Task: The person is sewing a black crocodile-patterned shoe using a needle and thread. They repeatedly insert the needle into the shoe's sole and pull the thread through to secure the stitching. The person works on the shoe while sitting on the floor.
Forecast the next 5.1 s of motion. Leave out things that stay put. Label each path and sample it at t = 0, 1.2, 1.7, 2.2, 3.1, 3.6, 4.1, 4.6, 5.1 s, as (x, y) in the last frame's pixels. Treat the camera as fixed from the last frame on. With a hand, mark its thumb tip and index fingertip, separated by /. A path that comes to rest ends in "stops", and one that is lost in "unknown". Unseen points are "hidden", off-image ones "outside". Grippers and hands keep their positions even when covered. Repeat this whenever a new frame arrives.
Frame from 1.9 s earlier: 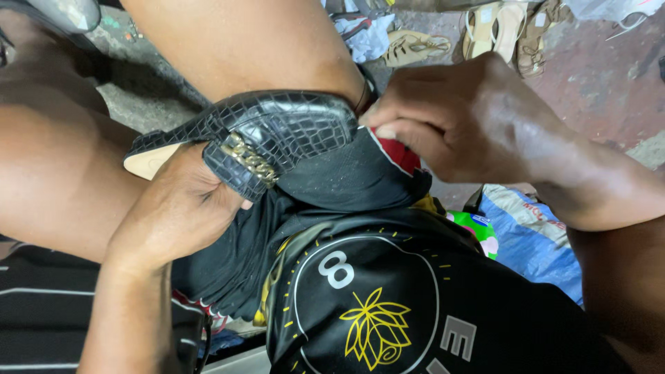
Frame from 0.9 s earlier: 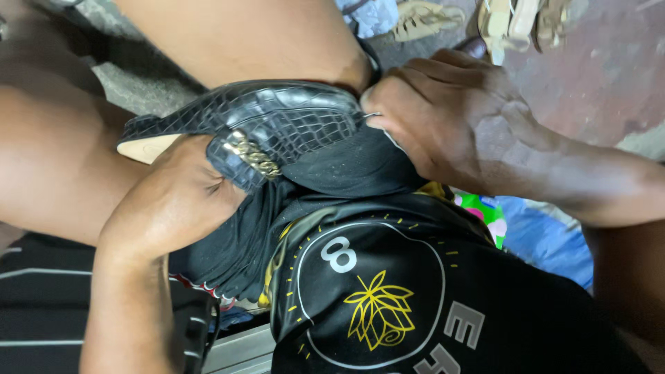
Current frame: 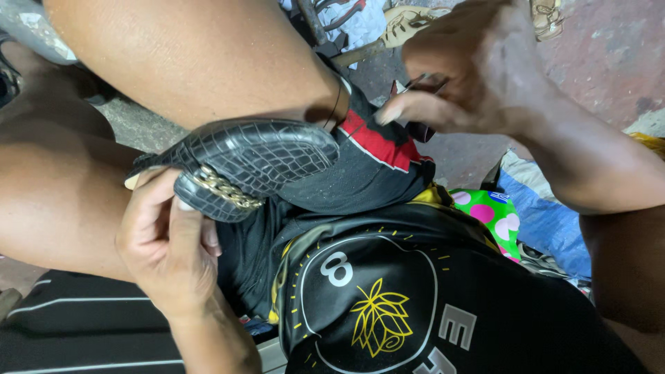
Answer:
black crocodile-patterned shoe with gold chain: (239, 158) (228, 129) (255, 116) (222, 158) (257, 156) (235, 160) (220, 175) (232, 165) (261, 169)
sewing awl with brass handle: (414, 83) (391, 121) (361, 136) (460, 88) (435, 106) (467, 96) (415, 120) (385, 133) (380, 134)
black thread: (337, 104) (331, 104) (282, 183) (332, 159) (387, 146) (368, 156) (355, 163) (374, 151) (218, 240)
left hand: (193, 190)/(192, 177) (259, 162)/(244, 160) (235, 176)/(238, 161) (309, 179)/(298, 132) (359, 166)/(356, 115) (399, 175)/(378, 92) (383, 162)/(312, 55) (392, 142)/(306, 41) (218, 250)/(184, 248)
right hand: (381, 130)/(454, 86) (351, 161)/(360, 152) (313, 186)/(321, 141) (419, 150)/(433, 155) (413, 145)/(417, 150) (401, 157)/(403, 124) (429, 66)/(430, 46) (400, 126)/(386, 102) (345, 164)/(335, 105)

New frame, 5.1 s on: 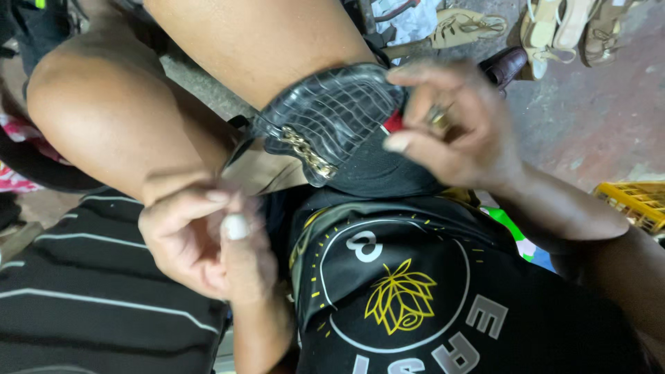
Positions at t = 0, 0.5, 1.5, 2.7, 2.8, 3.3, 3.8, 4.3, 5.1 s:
black crocodile-patterned shoe with gold chain: (314, 130) (331, 122) (312, 133) (331, 116) (329, 119) (305, 137) (323, 120) (321, 127) (274, 138)
sewing awl with brass handle: (439, 118) (447, 81) (434, 92) (445, 83) (445, 97) (450, 86) (408, 82) (408, 87) (360, 137)
black thread: (272, 179) (276, 173) (264, 186) hidden hidden (224, 193) (234, 177) (227, 185) (319, 133)
left hand: (269, 189)/(242, 177) (293, 184)/(273, 172) (252, 215)/(235, 252) (275, 156)/(266, 155) (276, 158)/(268, 154) (269, 170)/(267, 190) (287, 172)/(275, 168) (294, 164)/(282, 177) (260, 203)/(262, 113)
right hand: (394, 144)/(403, 80) (400, 112)/(436, 51) (383, 127)/(402, 73) (395, 118)/(403, 44) (399, 134)/(399, 36) (377, 152)/(370, 39) (360, 139)/(356, 76) (360, 129)/(355, 82) (356, 162)/(321, 106)

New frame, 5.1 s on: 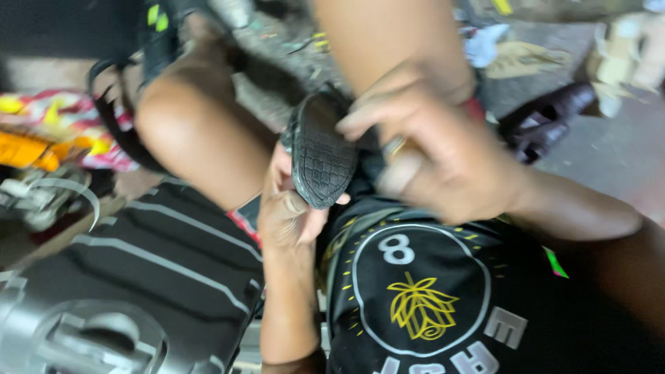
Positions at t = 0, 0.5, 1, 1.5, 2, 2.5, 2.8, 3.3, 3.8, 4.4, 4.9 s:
black crocodile-patterned shoe with gold chain: (320, 145) (312, 148) (301, 146) (312, 132) (310, 134) (311, 123) (313, 117) (312, 115) (314, 109) (317, 106) (351, 110)
sewing awl with brass handle: (395, 149) (342, 184) (298, 214) (313, 205) (303, 208) (354, 191) (367, 177) hidden hidden hidden (476, 113)
black thread: (360, 141) (412, 119) stops
left hand: (301, 200)/(312, 124) (261, 218)/(289, 131) (281, 220)/(290, 116) (299, 211)/(303, 111) (288, 209)/(297, 112) (345, 202)/(324, 118) (366, 182)/(323, 113) (386, 170)/(338, 118) (401, 153)/(350, 112) (389, 151)/(354, 121) (191, 201)/(184, 204)
right hand: (389, 170)/(364, 119) (340, 205)/(305, 198) (342, 215)/(303, 204) (366, 221)/(320, 196) (358, 224)/(311, 199) (399, 195)/(360, 179) (417, 182)/(378, 168) (437, 175)/(403, 158) (426, 162)/(415, 145) (426, 143)/(425, 137) (476, 122)/(478, 115)

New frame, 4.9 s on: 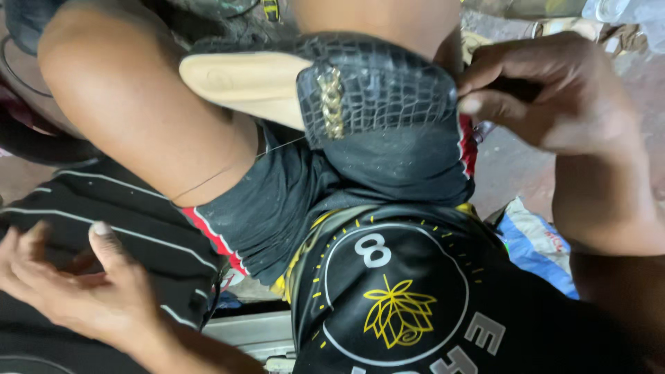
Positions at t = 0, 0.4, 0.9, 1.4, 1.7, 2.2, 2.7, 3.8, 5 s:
black crocodile-patterned shoe with gold chain: (324, 88) (321, 83) (303, 87) (303, 92) (297, 92) (298, 88) (299, 101) (323, 106) (311, 83)
sewing awl with brass handle: (462, 97) (464, 91) (449, 99) (434, 107) (420, 110) (439, 110) (422, 109) (487, 142) (495, 137)
black thread: (218, 175) (278, 161) (180, 194) hidden hidden hidden hidden (285, 158) (287, 172)
left hand: (121, 204)/(110, 208) (260, 172)/(246, 173) (284, 118)/(286, 116) (306, 129)/(295, 147) (296, 135)/(293, 146) (299, 134)/(302, 133) (300, 140)/(314, 131) (424, 174)/(435, 157) (379, 142)/(366, 72)
right hand: (462, 106)/(463, 99) (478, 102)/(471, 90) (465, 106)/(455, 96) (457, 116)/(450, 102) (438, 124)/(434, 112) (423, 120)/(435, 106) (423, 118)/(436, 104) (443, 186)/(502, 144) (451, 167)/(445, 165)

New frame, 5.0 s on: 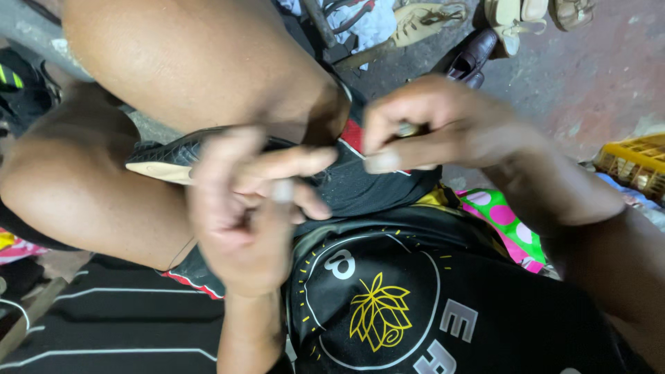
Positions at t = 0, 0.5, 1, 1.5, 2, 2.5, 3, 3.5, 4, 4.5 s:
black crocodile-patterned shoe with gold chain: (192, 156) (211, 160) (205, 163) (222, 151) (249, 141) (256, 135) (255, 135) (242, 156) (231, 155) (244, 146)
sewing awl with brass handle: (407, 129) (387, 127) (393, 131) (398, 135) (386, 106) (375, 81) (375, 83) (424, 117) (333, 124) (354, 102)
black thread: (185, 247) (357, 152) (351, 169) (380, 131) (252, 187) (170, 223) (142, 240) (123, 247) (182, 199) (133, 259)
left hand: (287, 177)/(242, 125) (373, 173)/(297, 110) (372, 166)/(275, 100) (303, 198)/(252, 169) (191, 234)/(192, 273) (47, 263)/(63, 274) (197, 180)/(187, 184) (207, 171)/(194, 192) (161, 196)/(169, 210) (224, 179)/(205, 212)
right hand: (373, 172)/(372, 169) (346, 139)/(345, 122) (445, 130)/(423, 88) (369, 189)/(351, 118) (341, 136)/(336, 81) (340, 125)/(341, 64) (344, 133)/(343, 65) (391, 179)/(352, 76) (297, 178)/(263, 107) (309, 150)/(285, 100)

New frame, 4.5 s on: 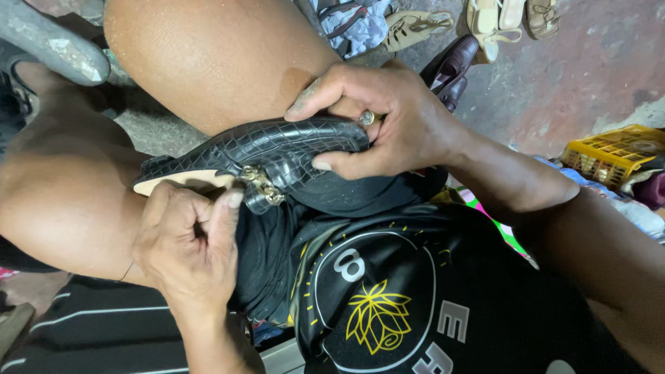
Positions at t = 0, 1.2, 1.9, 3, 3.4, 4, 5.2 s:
black crocodile-patterned shoe with gold chain: (258, 158) (250, 172) (194, 206) (176, 210) (189, 158) (202, 152) (242, 131)
sewing awl with brass handle: (368, 117) (370, 107) (321, 93) (218, 275) (294, 197) hidden (413, 87)
black thread: (127, 272) (145, 253) (167, 225) (167, 225) (167, 225) (167, 225) (252, 186)
left hand: (231, 190)/(211, 223) (224, 215)/(220, 171) (155, 308)/(172, 166) (219, 286)/(138, 171) (288, 210)/(198, 148) (314, 184)/(229, 133) (196, 245)/(150, 243)
right hand: (321, 163)/(301, 114) (383, 125)/(375, 125) (350, 119)/(328, 99) (274, 257)/(221, 264) (348, 193)/(302, 188) (354, 178)/(315, 169) (377, 114)/(376, 105)

